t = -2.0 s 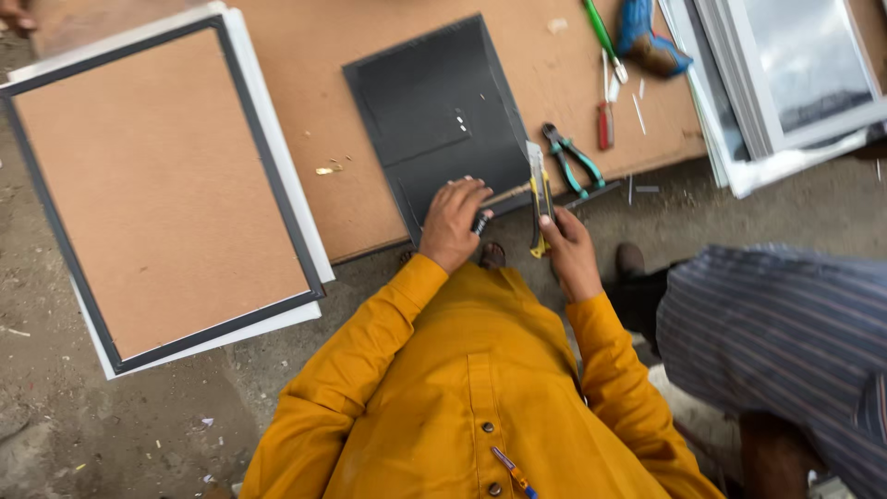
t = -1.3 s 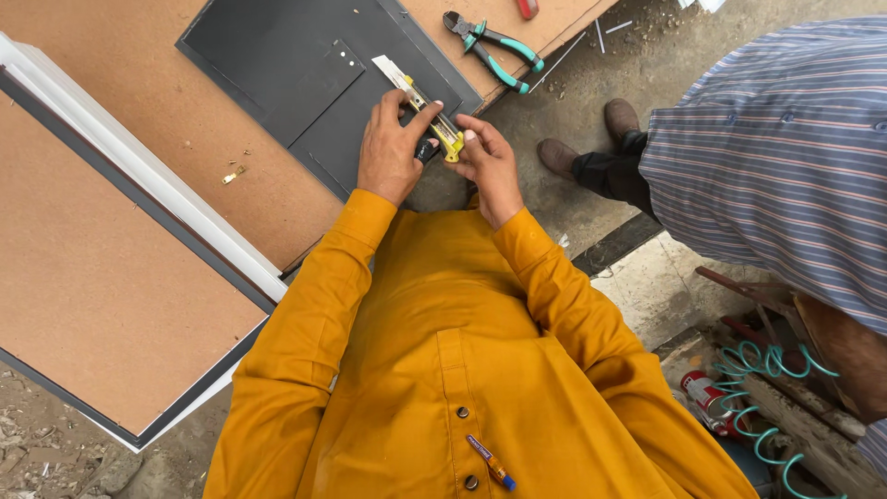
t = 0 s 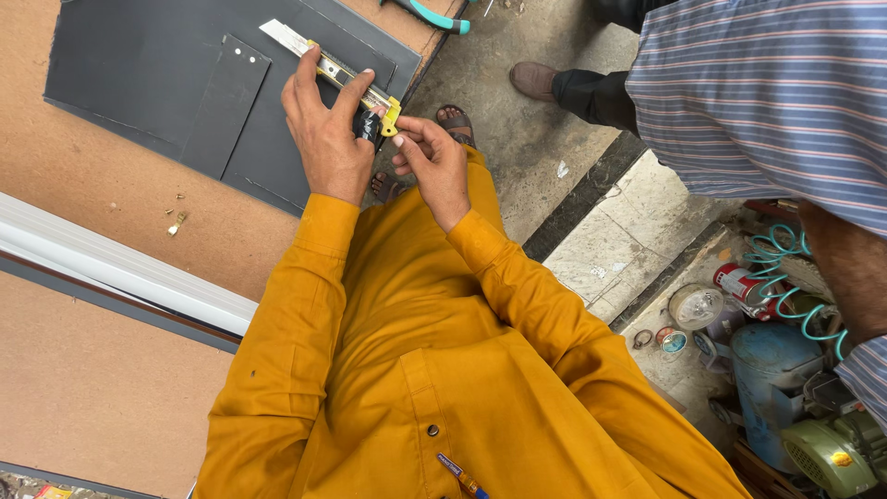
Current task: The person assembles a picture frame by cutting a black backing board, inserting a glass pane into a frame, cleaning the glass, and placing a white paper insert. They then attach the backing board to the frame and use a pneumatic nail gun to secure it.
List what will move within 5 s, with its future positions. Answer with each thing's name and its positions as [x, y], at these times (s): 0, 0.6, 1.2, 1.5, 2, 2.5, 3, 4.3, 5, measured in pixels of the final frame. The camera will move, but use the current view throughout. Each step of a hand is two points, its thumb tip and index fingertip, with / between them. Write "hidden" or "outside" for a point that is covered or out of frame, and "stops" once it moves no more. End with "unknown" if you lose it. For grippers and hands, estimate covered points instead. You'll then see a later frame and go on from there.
yellow utility knife: [334, 72] [343, 68] [337, 68] [333, 66] [337, 64] [337, 61] [336, 63] [331, 48] outside
left hand: [362, 122]/[371, 80] [364, 125]/[376, 79] [358, 132]/[374, 81] [357, 130]/[371, 78] [362, 124]/[374, 75] [361, 126]/[373, 74] [362, 123]/[371, 76] [325, 204]/[305, 187] [240, 149]/[207, 154]
right hand: [402, 138]/[398, 122] [424, 117]/[416, 114] [416, 102]/[407, 100] [413, 101]/[402, 96] [407, 128]/[392, 118] [415, 109]/[402, 103] [410, 110]/[395, 101] [358, 95]/[353, 37] [335, 18]/outside

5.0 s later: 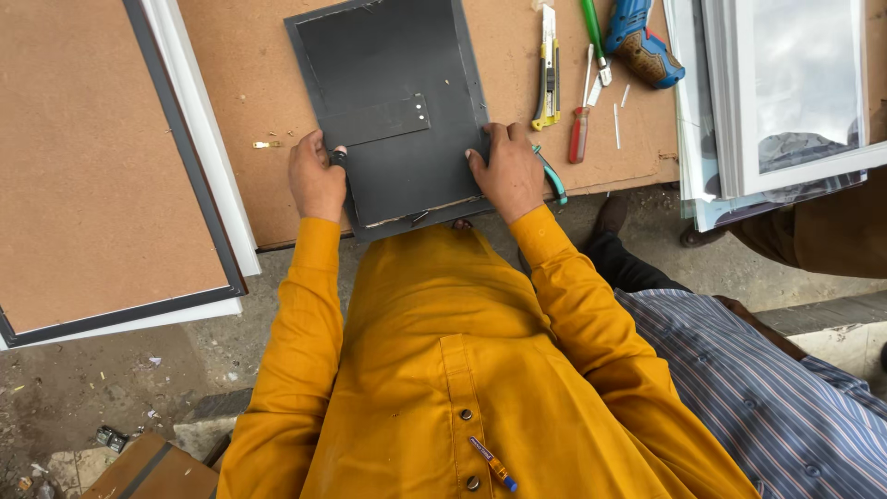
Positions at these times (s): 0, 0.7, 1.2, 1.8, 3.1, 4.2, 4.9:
black backing board with certificate: [389, 108] [383, 109] [381, 110] [380, 107] [387, 99] [265, 196] [251, 247]
left hand: [340, 149]/[318, 132] [317, 137]/[325, 128] [325, 145]/[328, 131] [331, 147]/[332, 136] [339, 139]/[308, 120] [276, 257]/[266, 227] [235, 282]/[234, 231]
right hand: [472, 153]/[490, 128] [478, 126]/[471, 133] [479, 129]/[470, 131] [457, 150]/[480, 131] [452, 119]/[453, 89] [406, 166]/[423, 123] [370, 355]/[353, 276]

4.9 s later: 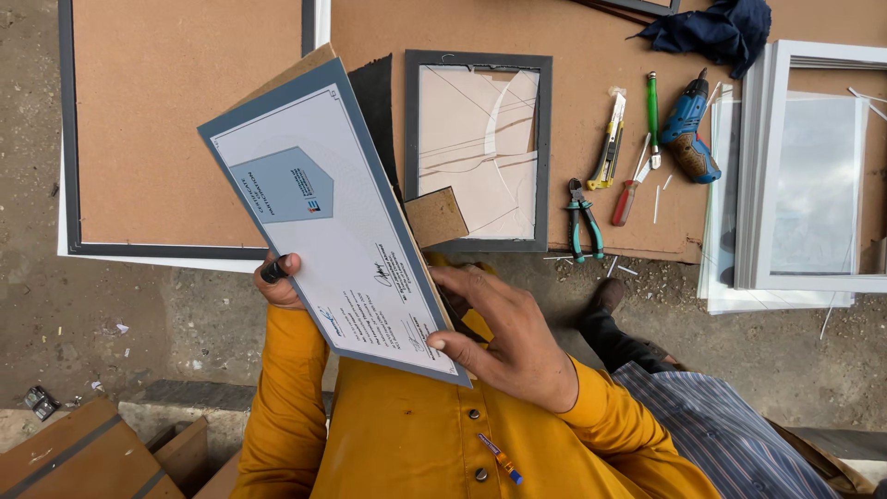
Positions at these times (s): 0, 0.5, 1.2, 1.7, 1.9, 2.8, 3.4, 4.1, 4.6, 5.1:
black backing board with certificate: [340, 229] [94, 188] [182, 111] stops
dark grey picture frame: [477, 151] [477, 151] [477, 151] [474, 150] [472, 152] [474, 145] [476, 145] [468, 135] [424, 96] [400, 77]
broken glass pieces: [478, 152] [478, 152] [478, 152] [478, 152] [478, 152] [478, 152] [478, 152] [478, 152] [478, 152] [498, 119]
left hand: [298, 260]/[310, 215] [50, 281]/[60, 258] [255, 106]/[220, 58] [387, 213]/[391, 201] [405, 205]/[386, 181] [417, 204]/[422, 194] [414, 205]/[421, 191] [402, 172]/[417, 163] [351, 152]/[370, 141] [310, 148]/[333, 133]
right hand: [433, 347]/[436, 273] [488, 276]/[487, 247] [457, 237]/[465, 216] [532, 214]/[542, 196] [533, 212]/[548, 192] [445, 189]/[447, 172] [552, 173]/[569, 153] [515, 185]/[511, 171] [660, 197]/[653, 183] [571, 163]/[569, 155]

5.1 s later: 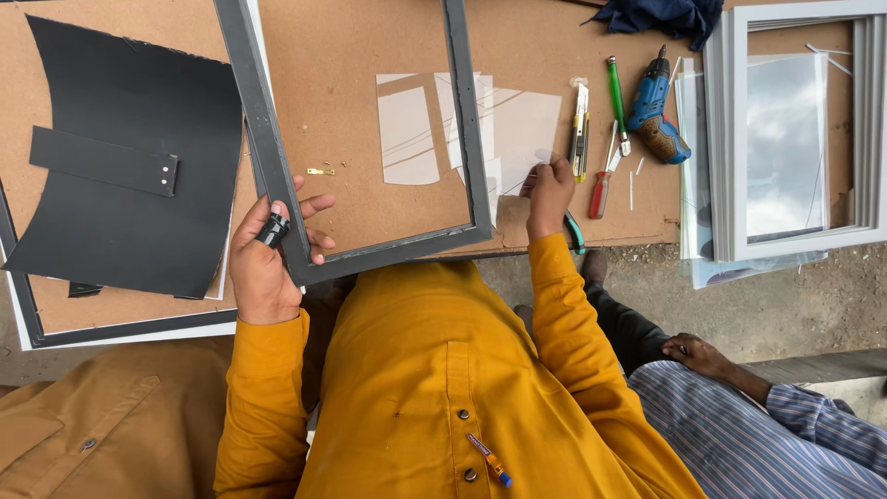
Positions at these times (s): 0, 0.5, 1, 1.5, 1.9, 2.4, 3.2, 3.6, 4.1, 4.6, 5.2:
dark grey picture frame: [358, 111] [401, 118] [491, 48] outside outside hidden hidden hidden hidden hidden hidden
broken glass pieces: [464, 136] [435, 133] [432, 126] [435, 130] [440, 120] [451, 107] [447, 99] [413, 171] [384, 206] [400, 215] [372, 239]
left hand: [277, 202]/[298, 180] [315, 209]/[338, 188] [343, 138]/[375, 117] [400, 148]/[380, 127] [416, 140]/[379, 115] [423, 131]/[395, 115] [416, 119]/[394, 107] [401, 198]/[407, 191] [376, 235]/[377, 232] [400, 236]/[402, 227] [370, 265]/[374, 254]
right hand: [544, 161]/[540, 153] [497, 124]/[491, 119] [563, 146]/[556, 127] outside [455, 142]/[492, 129] [455, 120]/[484, 111] [460, 115]/[454, 111] [496, 163]/[507, 156] [493, 187]/[504, 173] [442, 238]/[450, 225] [474, 191]/[512, 154]

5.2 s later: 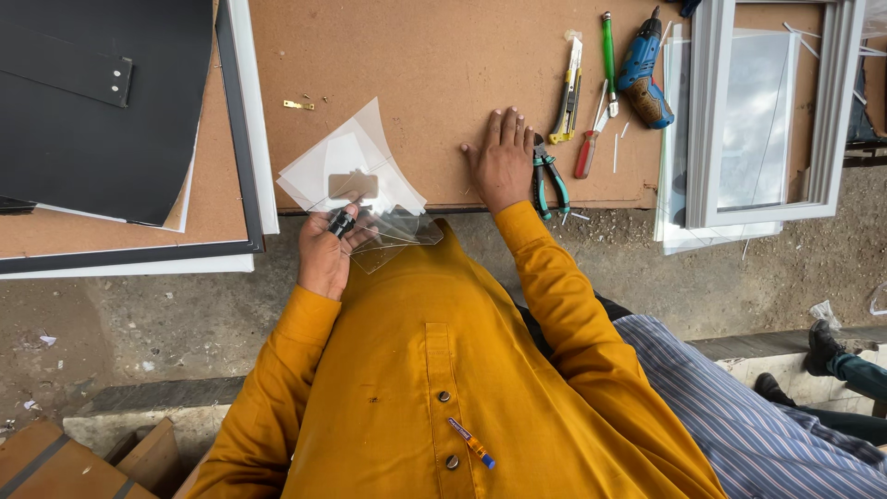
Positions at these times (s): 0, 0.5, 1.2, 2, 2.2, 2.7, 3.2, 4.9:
broken glass pieces: [353, 183] [359, 182] [371, 188] [458, 275] [453, 313] [438, 341] [506, 230] hidden
left hand: [350, 210]/[354, 200] [355, 209]/[357, 197] [365, 213]/[367, 204] [379, 238]/[398, 243] [383, 298]/[392, 300] [305, 374]/[313, 372] [278, 395]/[288, 391] unknown
right hand: [461, 140]/[502, 104] [473, 216]/[472, 201] [529, 140]/[531, 140] [477, 280]/[475, 266] [479, 315]/[480, 301] [440, 336]/[446, 335] [505, 227]/[505, 222] [477, 211]/[472, 208]

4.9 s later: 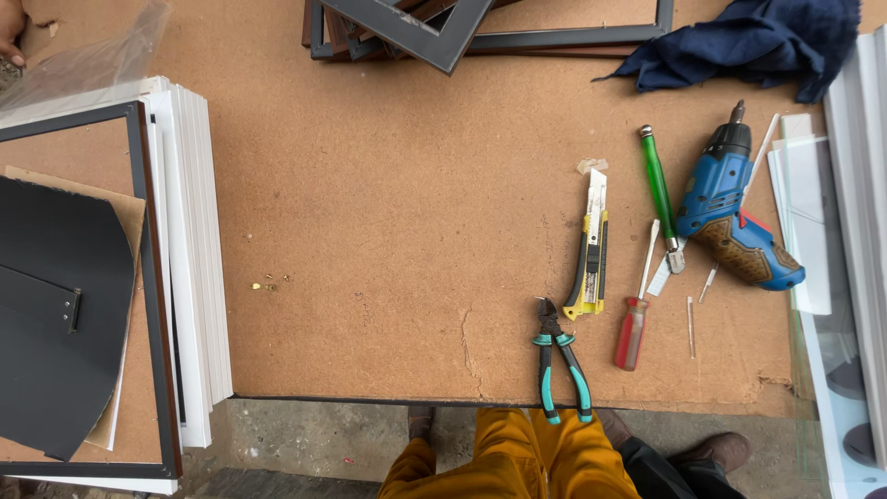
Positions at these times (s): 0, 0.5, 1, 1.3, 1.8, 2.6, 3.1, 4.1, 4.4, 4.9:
dark grey picture frame: [416, 14] [416, 14] outside outside [565, 16] [434, 206] [373, 259] [804, 223] outside outside
green glass cutter: [660, 194] [660, 194] [660, 194] [660, 194] [660, 194] [660, 194] [637, 141] outside outside outside
right hand: [535, 349]/[528, 344] [565, 418]/[553, 413] [625, 495]/[614, 483] outside outside [655, 327]/[641, 294] [650, 148]/[660, 143] outside outside outside

